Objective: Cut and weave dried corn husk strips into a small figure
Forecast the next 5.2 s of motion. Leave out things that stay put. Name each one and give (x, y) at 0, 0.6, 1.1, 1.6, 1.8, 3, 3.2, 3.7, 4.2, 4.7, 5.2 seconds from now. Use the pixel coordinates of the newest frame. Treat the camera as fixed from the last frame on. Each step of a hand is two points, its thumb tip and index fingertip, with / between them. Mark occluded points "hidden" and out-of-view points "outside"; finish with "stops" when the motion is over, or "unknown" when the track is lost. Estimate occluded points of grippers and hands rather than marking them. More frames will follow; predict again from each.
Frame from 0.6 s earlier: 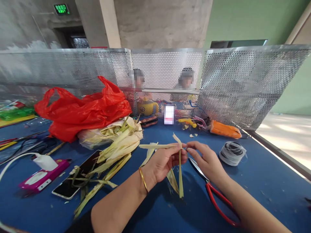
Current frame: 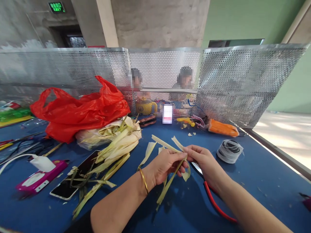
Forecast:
woven corn husk strip figure: (185, 155) (188, 159) (190, 165) (179, 148) (179, 147) (174, 146) (174, 147) (176, 148) (186, 143) (192, 146) (183, 149)
left hand: (189, 153)/(190, 161) (191, 157)/(193, 165) (194, 161)/(194, 170) (183, 149)/(183, 144) (183, 148)/(183, 144) (183, 147)/(179, 147) (181, 147)/(177, 146) (183, 147)/(180, 148) (186, 153)/(188, 141) (186, 155)/(192, 146) (183, 148)/(183, 146)
right hand: (185, 147)/(186, 156) (192, 143)/(192, 145) (186, 148)/(187, 153) (180, 156)/(181, 159) (182, 156)/(181, 160) (180, 152)/(181, 161) (184, 151)/(185, 159) (186, 149)/(187, 156) (185, 148)/(190, 158) (193, 149)/(201, 159) (182, 153)/(184, 163)

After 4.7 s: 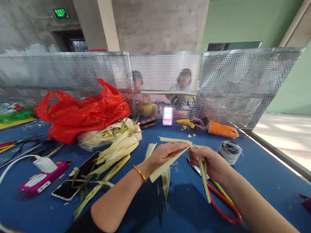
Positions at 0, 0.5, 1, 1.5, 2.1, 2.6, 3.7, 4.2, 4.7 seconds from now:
woven corn husk strip figure: (191, 146) (182, 150) (179, 149) (181, 152) (180, 153) (185, 165) (171, 151) (176, 152) (178, 154)
left hand: (185, 155)/(190, 147) (183, 148)/(183, 147) (182, 148)/(181, 146) (184, 151)/(185, 148) (182, 153)/(186, 151) (193, 168)/(197, 175) (171, 143)/(177, 145) (176, 143)/(183, 149) (180, 148)/(182, 152)
right hand: (192, 150)/(199, 159) (181, 154)/(184, 164) (184, 152)/(186, 155) (184, 151)/(185, 158) (187, 153)/(189, 157) (177, 157)/(182, 165) (173, 171)/(167, 168) (183, 155)/(182, 158) (182, 151)/(182, 155)

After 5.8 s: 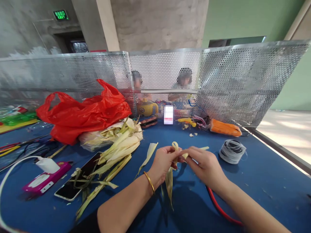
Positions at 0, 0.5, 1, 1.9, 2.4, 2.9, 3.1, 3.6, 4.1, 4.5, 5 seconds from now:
woven corn husk strip figure: (178, 151) (185, 157) (176, 147) (176, 147) (181, 151) (182, 153) (182, 153) (182, 153) (181, 153) (182, 153) (185, 157)
left hand: (184, 151)/(182, 152) (193, 162)/(191, 164) (181, 147)/(175, 144) (179, 149)/(174, 147) (185, 155)/(180, 152) (187, 159)/(182, 157) (188, 158)/(181, 156) (185, 161)/(182, 156) (185, 157)/(181, 154) (184, 157)/(183, 154) (188, 162)/(186, 157)
right hand: (184, 156)/(179, 156) (186, 153)/(192, 158) (186, 159)/(185, 158) (198, 144)/(192, 141) (197, 138)/(195, 144) (189, 150)/(183, 152) (190, 150)/(181, 146) (187, 149)/(186, 150) (187, 152)/(186, 155) (187, 152)/(187, 157) (187, 155)/(185, 150)

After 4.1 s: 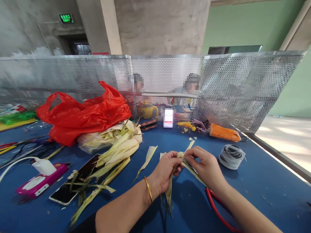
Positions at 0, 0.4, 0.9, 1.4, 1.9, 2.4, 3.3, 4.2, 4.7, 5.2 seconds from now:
woven corn husk strip figure: (181, 157) (181, 157) (184, 161) (184, 162) (189, 168) (196, 177) (180, 154) (178, 155) (175, 151) (186, 163)
left hand: (184, 161)/(181, 158) (184, 161)/(182, 158) (188, 166)/(185, 161) (185, 165)/(182, 160) (195, 173)/(190, 171) (202, 185)/(204, 190) (188, 157)/(184, 159) (183, 154)/(184, 155) (178, 149)/(180, 150) (191, 159)/(189, 166)
right hand: (187, 156)/(185, 159) (187, 156)/(186, 161) (186, 159)/(184, 154) (189, 160)/(181, 159) (188, 155)/(186, 157) (195, 146)/(193, 146) (187, 159)/(195, 168) (178, 173)/(174, 174) (175, 190)/(170, 184) (186, 152)/(189, 162)

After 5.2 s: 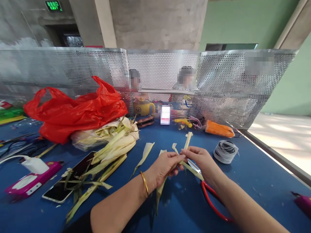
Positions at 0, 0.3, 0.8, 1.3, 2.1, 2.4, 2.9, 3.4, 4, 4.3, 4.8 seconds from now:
woven corn husk strip figure: (183, 159) (184, 161) (188, 165) (189, 171) (175, 153) (175, 149) (175, 150) (177, 154) (180, 157) (183, 162) (178, 156)
left hand: (187, 155)/(185, 162) (187, 161)/(188, 165) (193, 162)/(189, 174) (195, 170)/(192, 183) (181, 149)/(176, 155) (178, 147)/(181, 147) (181, 153)/(181, 151) (182, 150)/(179, 156) (182, 148)/(184, 160) (190, 160)/(187, 169) (184, 152)/(179, 160)
right hand: (183, 148)/(185, 158) (185, 145)/(189, 157) (180, 152)/(183, 160) (180, 152)/(182, 158) (187, 150)/(188, 156) (181, 159)/(174, 156) (177, 169)/(173, 172) (182, 152)/(183, 160) (186, 146)/(184, 155) (182, 148)/(186, 158) (188, 153)/(191, 160)

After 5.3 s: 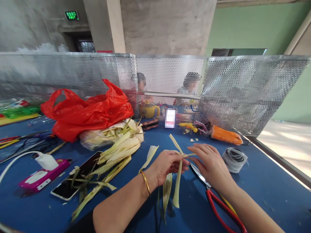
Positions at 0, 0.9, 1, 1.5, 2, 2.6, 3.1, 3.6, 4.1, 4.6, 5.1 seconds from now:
woven corn husk strip figure: (183, 156) (189, 156) (187, 159) (183, 163) (186, 172) (174, 157) (172, 155) (179, 159) (181, 160) (184, 160) (175, 154)
left hand: (186, 154)/(188, 159) (184, 151)/(185, 157) (189, 156)/(189, 166) (189, 158)/(191, 162) (191, 164)/(191, 176) (175, 149)/(182, 151) (172, 147)/(179, 150) (185, 153)/(188, 158) (185, 155)/(184, 159) (192, 161)/(186, 162) (181, 155)/(177, 155)
right hand: (193, 156)/(188, 150) (193, 155)/(188, 155) (192, 157)/(186, 157) (193, 156)/(191, 159) (190, 159)/(191, 164) (183, 169)/(180, 172) (181, 169)/(178, 170) (176, 177)/(175, 181) (185, 156)/(188, 162) (186, 157)/(190, 162) (180, 168)/(174, 163)

